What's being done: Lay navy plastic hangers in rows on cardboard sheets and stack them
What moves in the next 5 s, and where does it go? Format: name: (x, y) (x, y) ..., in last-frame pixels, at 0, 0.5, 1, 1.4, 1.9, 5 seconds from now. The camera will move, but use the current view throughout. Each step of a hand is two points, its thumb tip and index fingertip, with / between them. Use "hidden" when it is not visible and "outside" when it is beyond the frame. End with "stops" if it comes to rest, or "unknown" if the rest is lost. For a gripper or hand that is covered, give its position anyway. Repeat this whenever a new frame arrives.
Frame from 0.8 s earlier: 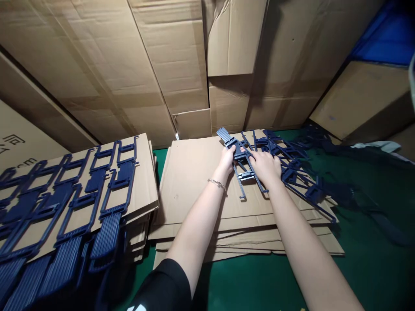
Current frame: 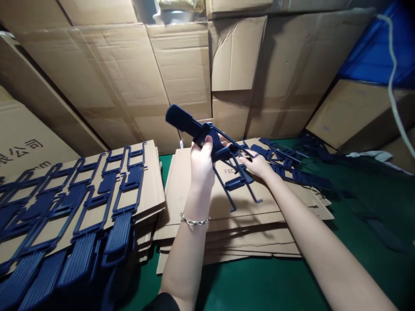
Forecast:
large navy plastic hanger: (209, 147) (210, 144) (235, 158) (226, 155) (209, 134) (224, 159)
small navy plastic hanger: hidden hidden hidden hidden (236, 160) (181, 160)
left hand: (211, 136)/(212, 133) (208, 136)/(210, 133) (233, 146)/(237, 142) (223, 147)/(226, 136) (208, 149)/(213, 139) (212, 165)/(219, 169)
right hand: (241, 157)/(241, 151) (239, 143)/(234, 147) (260, 135)/(257, 135) (224, 164)/(231, 163) (238, 171)/(234, 162) (235, 146)/(229, 152)

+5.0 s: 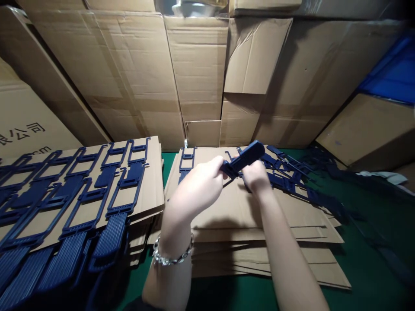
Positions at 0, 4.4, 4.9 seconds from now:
right hand: (245, 152)/(237, 157) (255, 176)/(251, 171) (268, 183)/(268, 173)

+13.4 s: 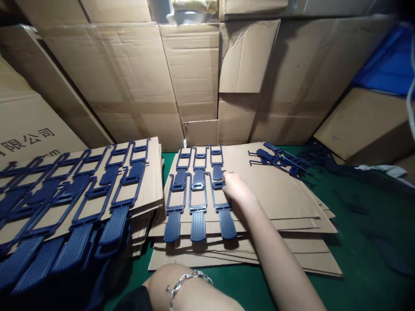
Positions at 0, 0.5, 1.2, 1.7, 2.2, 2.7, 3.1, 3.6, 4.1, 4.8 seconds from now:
small navy plastic hanger: hidden hidden hidden (297, 143) (221, 167) (226, 155) (283, 173) (260, 179) stops
large navy plastic hanger: hidden hidden hidden (283, 154) (210, 172) (218, 159) (215, 156) (205, 146) (194, 135) (199, 136)
large navy plastic hanger: hidden hidden hidden (283, 147) (209, 162) (214, 154) (210, 154) (199, 147) (186, 138) (189, 139)
right hand: (228, 187)/(222, 183) (353, 154)/(356, 145) outside outside (250, 171)/(254, 188) (218, 173)/(221, 183) (285, 173)/(288, 179) (265, 172)/(275, 157) (210, 205)/(209, 185) (240, 187)/(238, 180)

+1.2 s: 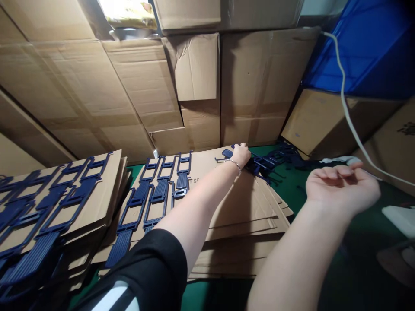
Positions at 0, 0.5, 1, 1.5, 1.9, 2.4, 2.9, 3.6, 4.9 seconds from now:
small navy plastic hanger: hidden (233, 148) (159, 180) (163, 167) (236, 178) (218, 186) (218, 186) (218, 186) (199, 173)
large navy plastic hanger: hidden (210, 161) (106, 193) (108, 176) (121, 172) (119, 160) (117, 150) (119, 151) (120, 147)
large navy plastic hanger: hidden (222, 153) (135, 177) (142, 168) (142, 168) (126, 161) (108, 154) (110, 155) (115, 153)
left hand: (251, 160)/(249, 156) (221, 154)/(223, 156) (138, 182)/(137, 196) (145, 174)/(145, 180) (134, 175)/(142, 170) unknown
right hand: (350, 172)/(357, 164) (350, 165)/(361, 158) (166, 184)/(176, 201) (148, 188)/(155, 198) (241, 177)/(242, 183) (225, 178)/(237, 162) (167, 220)/(171, 197) (198, 197)/(201, 189) (200, 188)/(200, 182)

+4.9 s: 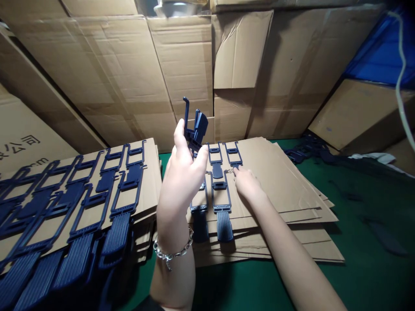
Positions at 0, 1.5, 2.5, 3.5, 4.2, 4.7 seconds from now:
large navy plastic hanger: (198, 131) (248, 185) (250, 212) (244, 206) stops
large navy plastic hanger: (191, 136) (192, 141) (187, 130) (187, 133) (184, 142) (198, 149)
small navy plastic hanger: (376, 228) (376, 228) (376, 228) (350, 205) (269, 175) (260, 170)
left hand: (206, 149)/(186, 119) (191, 142)/(192, 149) (185, 141)/(183, 130) (177, 134)/(183, 129) (172, 137)/(181, 143) (190, 145)/(200, 148)
right hand: (239, 176)/(235, 170) (276, 182)/(271, 178) (259, 236)/(260, 233) (362, 218)/(361, 212) (279, 187)/(282, 180) (274, 189)/(273, 186)

